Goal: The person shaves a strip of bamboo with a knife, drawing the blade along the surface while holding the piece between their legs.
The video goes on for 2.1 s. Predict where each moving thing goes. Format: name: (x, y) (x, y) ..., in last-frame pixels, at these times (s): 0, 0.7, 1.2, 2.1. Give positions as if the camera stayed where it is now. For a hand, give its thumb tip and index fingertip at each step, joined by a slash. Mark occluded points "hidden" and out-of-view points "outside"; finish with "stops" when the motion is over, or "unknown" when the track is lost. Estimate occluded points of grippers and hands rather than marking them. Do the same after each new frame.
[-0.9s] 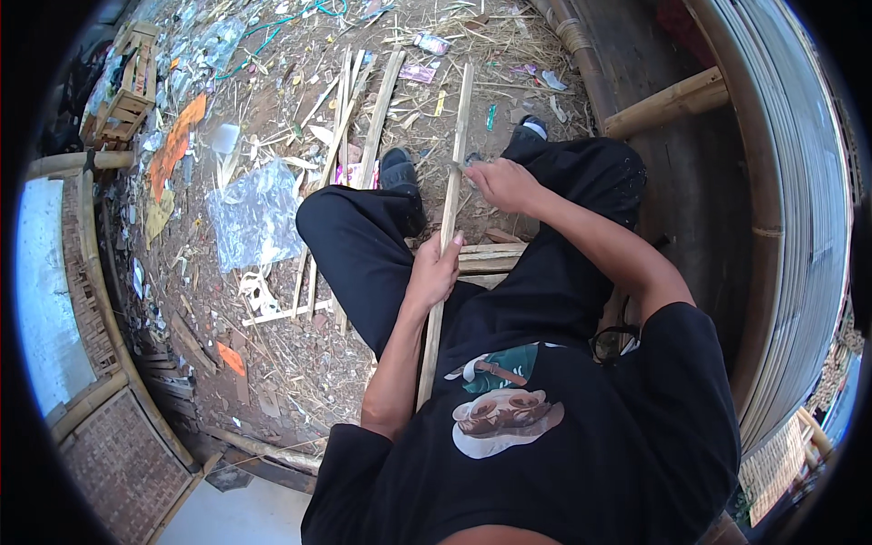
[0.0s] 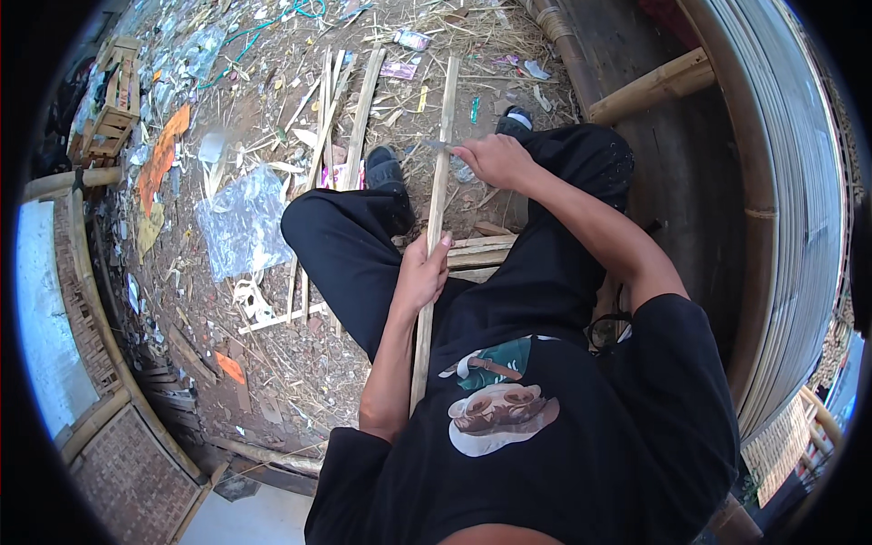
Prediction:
knife with a metal blade: (448, 147) (450, 128) (449, 165) (453, 138)
right hand: (452, 154)/(468, 160) (455, 132)/(472, 138) (455, 166)/(475, 169) (458, 139)/(478, 147)

